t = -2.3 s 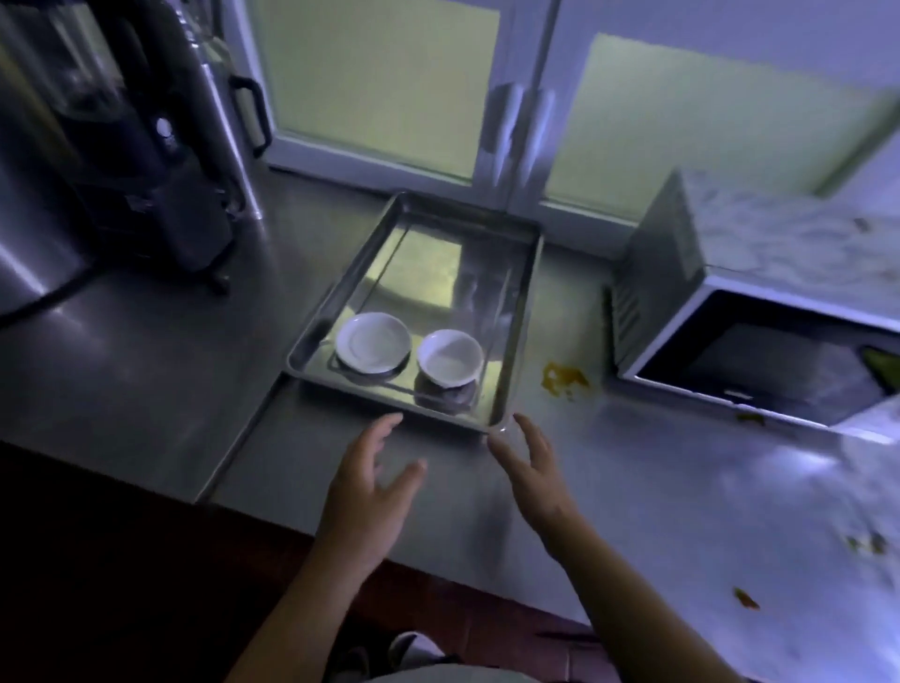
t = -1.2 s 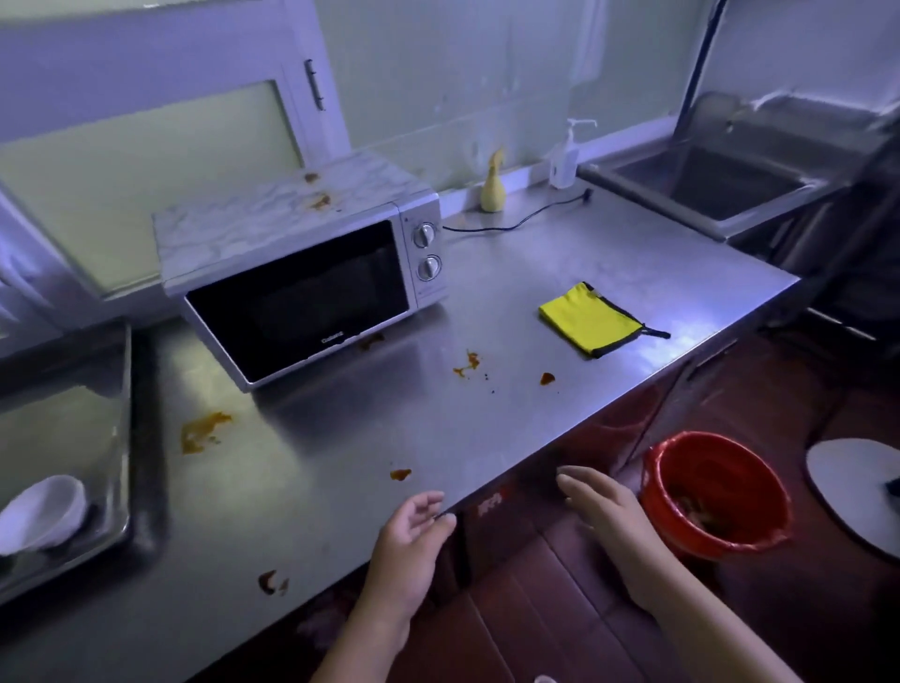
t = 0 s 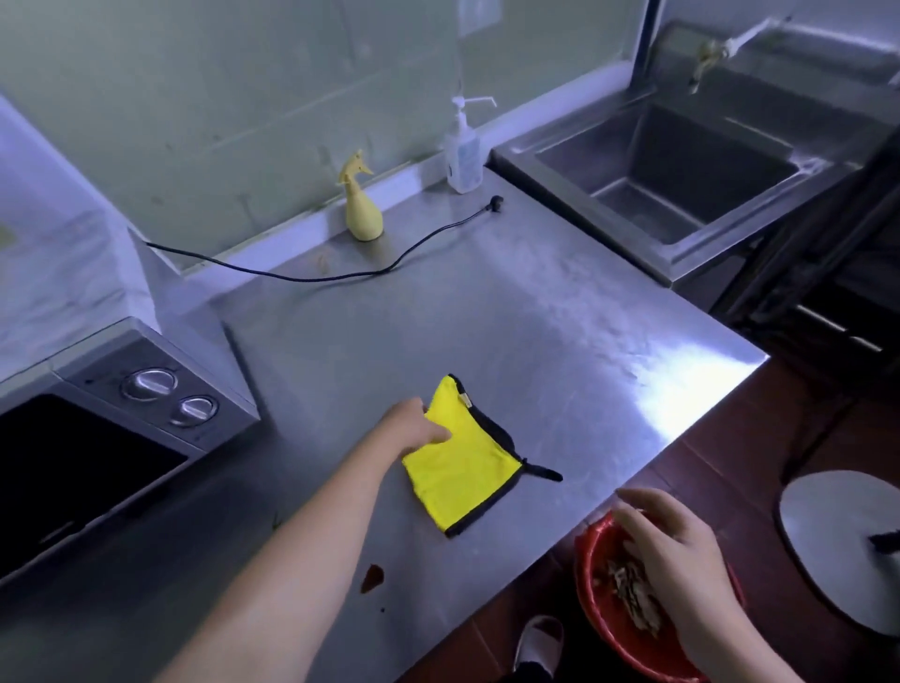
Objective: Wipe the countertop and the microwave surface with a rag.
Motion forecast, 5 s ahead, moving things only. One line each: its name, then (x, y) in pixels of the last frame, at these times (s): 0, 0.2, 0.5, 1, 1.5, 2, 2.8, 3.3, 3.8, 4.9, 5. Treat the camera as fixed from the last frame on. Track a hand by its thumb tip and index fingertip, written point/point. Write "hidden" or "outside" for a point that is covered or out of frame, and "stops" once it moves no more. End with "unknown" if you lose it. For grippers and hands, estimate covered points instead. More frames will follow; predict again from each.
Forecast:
yellow rag with black trim: (463, 456) (456, 468) (621, 578) outside (314, 664) (286, 546) outside outside (271, 522) (160, 630) (156, 624)
left hand: (450, 433)/(429, 425) (460, 400)/(443, 423) (576, 527)/(550, 460) outside/(490, 662) outside/(190, 679) outside/(192, 670) outside/(197, 669) outside/(196, 670) outside/(194, 669) outside/(198, 667) outside/(197, 667)
right hand: (611, 507)/(608, 496) (551, 471)/(541, 471) (533, 463)/(497, 501) (524, 626)/(496, 661) (340, 610)/(360, 546) (306, 516)/(340, 458) (348, 675)/(359, 581) (372, 652)/(358, 600) (283, 500)/(285, 479) (214, 599)/(229, 538) (208, 589)/(221, 532)

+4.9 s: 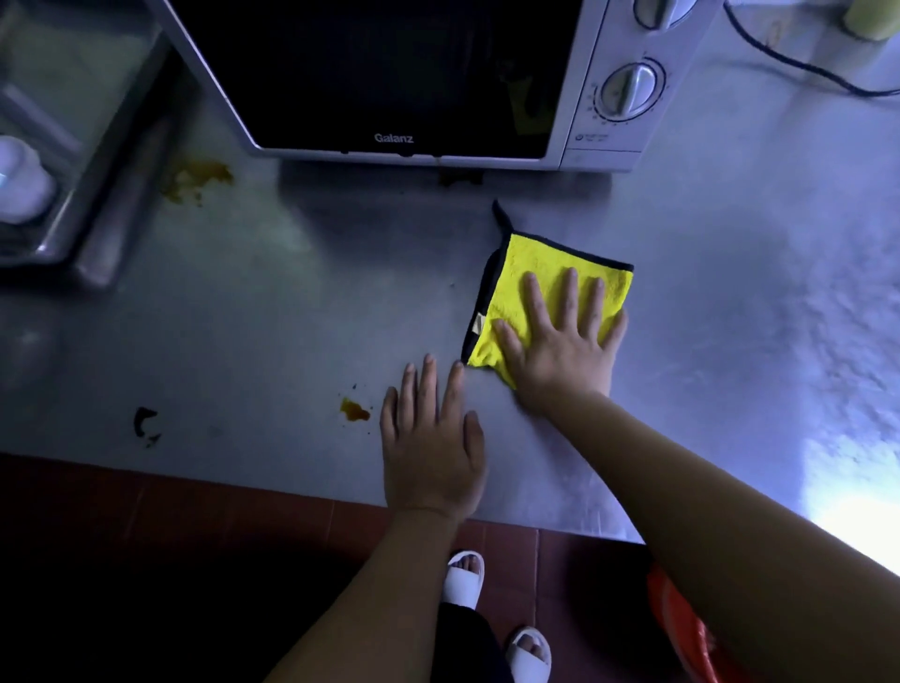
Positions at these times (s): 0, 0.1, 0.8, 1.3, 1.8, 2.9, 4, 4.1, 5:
yellow rag with black trim: (550, 310) (542, 299) (588, 461) (392, 395) (344, 419) (154, 399) (243, 427) (257, 429) (300, 300)
left hand: (464, 413)/(449, 366) (463, 412)/(449, 365) (466, 417)/(452, 367) (261, 477)/(265, 423) (60, 402)/(26, 366) (87, 384)/(41, 347) (84, 387)/(32, 349) (66, 382)/(26, 350) (359, 299)/(319, 254)
right hand: (502, 320)/(534, 275) (499, 307)/(529, 262) (556, 495)/(565, 443) (360, 412)/(381, 364) (311, 444)/(342, 385) (134, 431)/(140, 380) (204, 482)/(225, 400) (220, 459)/(255, 398) (553, 315)/(590, 278)

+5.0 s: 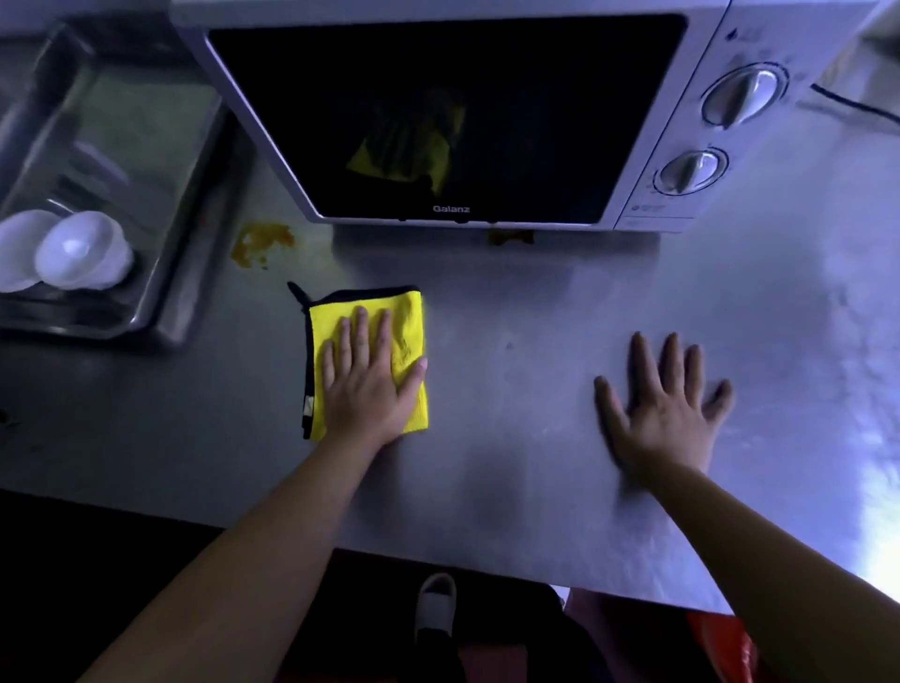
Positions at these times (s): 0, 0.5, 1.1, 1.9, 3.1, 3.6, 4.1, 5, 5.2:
yellow rag with black trim: (366, 363) (422, 289) (557, 275) (468, 362) (421, 250) (488, 254) (557, 259) (482, 371) (438, 392)
left hand: (421, 362)/(380, 317) (447, 269)/(422, 243) (603, 272)/(590, 242) (419, 339)/(453, 325) (404, 242)/(355, 243) unknown

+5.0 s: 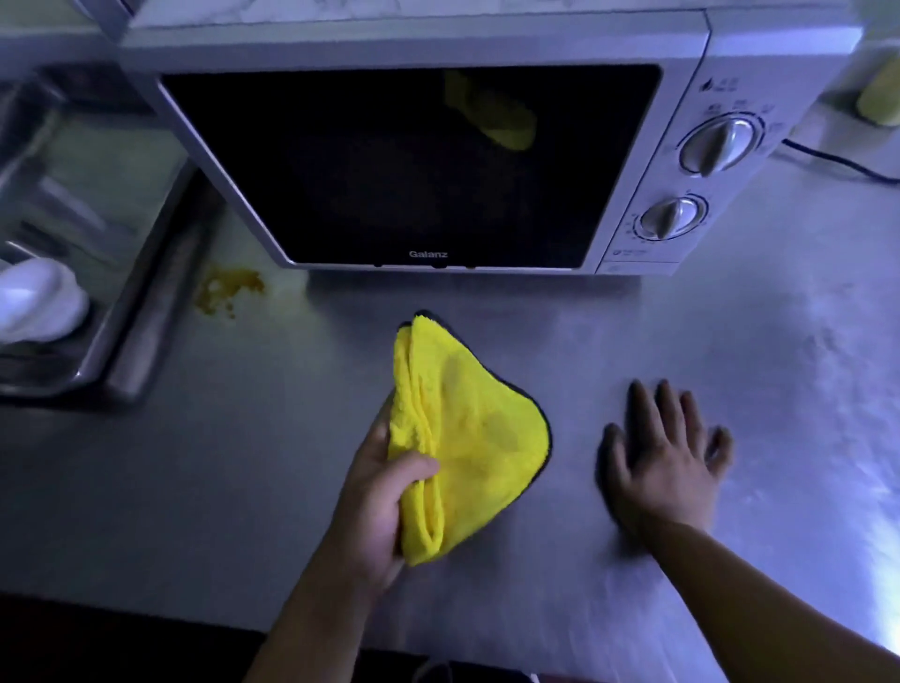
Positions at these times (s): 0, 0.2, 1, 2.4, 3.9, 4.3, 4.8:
yellow rag with black trim: (461, 434) (412, 459) (417, 541) (236, 240) (234, 277) (182, 261) (258, 464)
left hand: (441, 470)/(434, 386) (426, 523)/(461, 432) outside (95, 448)/(50, 430) (93, 446)/(45, 425) stops
right hand: (616, 430)/(640, 387) (616, 429)/(641, 385) (430, 574)/(437, 475) (174, 239)/(217, 222) (182, 306)/(210, 265) (156, 287)/(183, 248) (212, 543)/(217, 472)

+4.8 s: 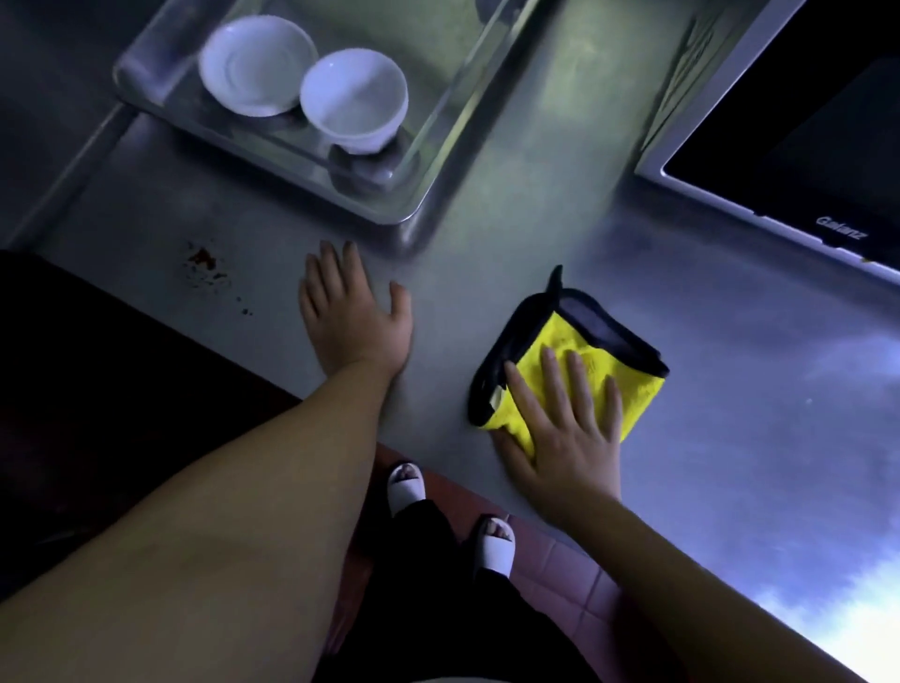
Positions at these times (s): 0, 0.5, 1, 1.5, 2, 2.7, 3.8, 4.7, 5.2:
yellow rag with black trim: (565, 377) (548, 325) (306, 331) (161, 237) (335, 372) (378, 309) outside outside outside
left hand: (390, 288)/(343, 249) (390, 289)/(345, 248) (100, 333)/(100, 291) (21, 322)/(24, 285) (96, 288)/(99, 260) (175, 369)/(190, 354) outside outside unknown
right hand: (497, 431)/(514, 366) (481, 355)/(498, 280) (249, 315)/(303, 265) (109, 279)/(109, 215) (304, 417)/(297, 339) (317, 319)/(322, 258) outside outside unknown

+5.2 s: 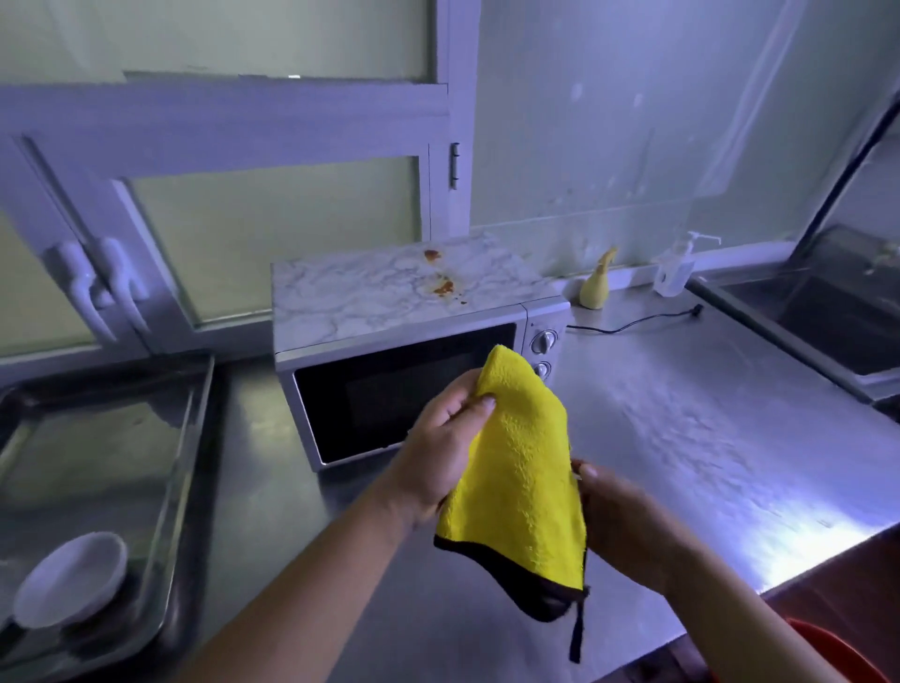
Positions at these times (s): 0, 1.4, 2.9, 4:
yellow rag with black trim: (517, 482) (435, 298) (309, 335) (351, 339)
left hand: (494, 401)/(520, 384) (469, 276)/(440, 262) (339, 304)/(314, 287) (401, 321)/(379, 288)
right hand: (574, 477)/(533, 467) (495, 264)/(488, 258) (466, 284)/(461, 271) (454, 290)/(454, 272)

